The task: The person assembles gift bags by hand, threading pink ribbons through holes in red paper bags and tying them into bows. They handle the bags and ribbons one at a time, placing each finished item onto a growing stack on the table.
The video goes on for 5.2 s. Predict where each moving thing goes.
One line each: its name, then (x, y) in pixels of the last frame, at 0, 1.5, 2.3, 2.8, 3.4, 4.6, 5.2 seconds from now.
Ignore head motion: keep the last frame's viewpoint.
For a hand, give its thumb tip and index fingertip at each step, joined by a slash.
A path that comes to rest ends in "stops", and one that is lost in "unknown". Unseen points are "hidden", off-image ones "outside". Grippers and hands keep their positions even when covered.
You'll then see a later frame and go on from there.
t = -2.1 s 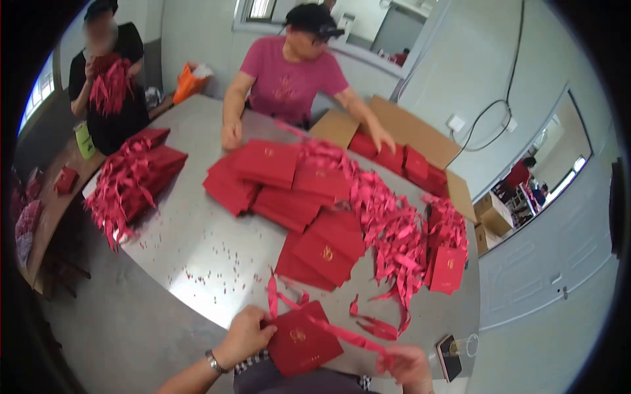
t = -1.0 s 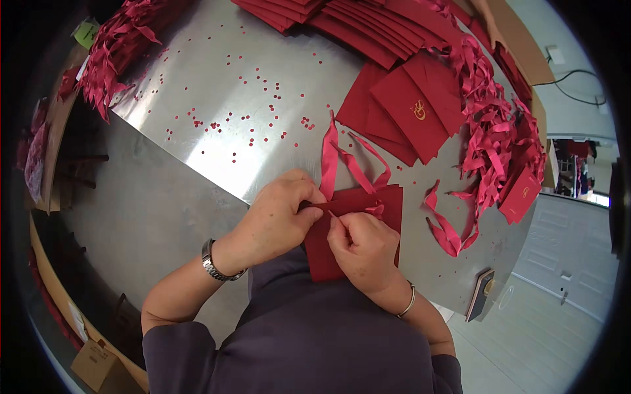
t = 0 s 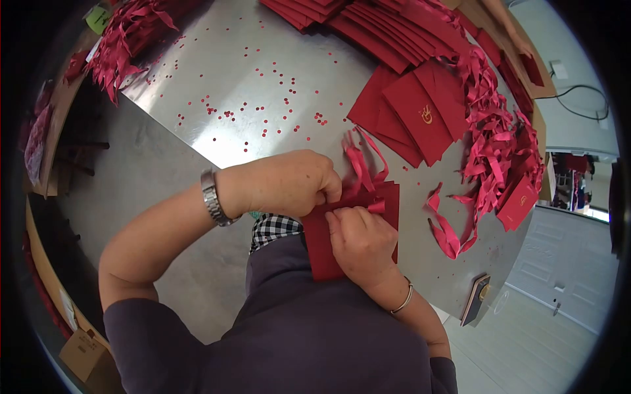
red paper gift bag: (347, 231) (345, 230) (345, 228) (349, 229) (366, 247) (512, 215) (512, 215)
pink ribbon: (373, 206) (353, 202) (358, 198) (355, 200) (377, 217) (524, 198) hidden
red paper gift bag: (425, 112) (425, 112) (425, 112) (425, 112) (425, 112) (428, 112) (384, 177)
pink ribbon: (448, 239) (448, 239) (448, 239) (448, 239) (448, 239) (448, 239) (472, 206)
left hand: (319, 204)/(327, 205) (363, 173)/(369, 171) (369, 163)/(370, 163) (320, 199)/(309, 185) (353, 223)/(349, 197) (407, 104)/(401, 79) (384, 140)/(400, 131)
right hand: (332, 215)/(341, 219) (356, 266)/(382, 223) (356, 267)/(379, 228) (359, 267)/(383, 231) (388, 271)/(424, 233) (515, 232)/(525, 233) (454, 201)/(455, 198)

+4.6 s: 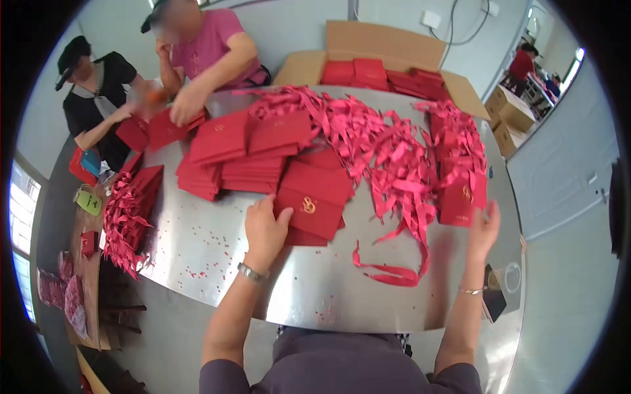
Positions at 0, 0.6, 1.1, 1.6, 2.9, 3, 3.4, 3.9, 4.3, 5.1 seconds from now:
red paper gift bag: (311, 201) (282, 273) (328, 293) (323, 294) (315, 307) (310, 305) (308, 304) (309, 302) (308, 304) (306, 296)
pink ribbon: (396, 276) (403, 233) (343, 269) (340, 267) (366, 259) (365, 260) (365, 266) (307, 268) (314, 273) (352, 278)
left hand: (285, 212)/(274, 198) (262, 256)/(269, 245) (315, 280)/(310, 256) (307, 281)/(303, 271) (302, 278)/(307, 274) (301, 273)/(308, 274) (301, 275)/(303, 272) (261, 258)/(264, 252) (283, 295)/(280, 286) (277, 291)/(277, 283)
right hand: (473, 212)/(486, 202) (367, 248)/(367, 245) (337, 271)/(336, 266) (336, 276)/(338, 271) (314, 280)/(322, 278) (310, 283)/(319, 279) (303, 284)/(307, 267) (306, 283)/(306, 266) (309, 285)/(306, 263) (384, 303)/(375, 284)

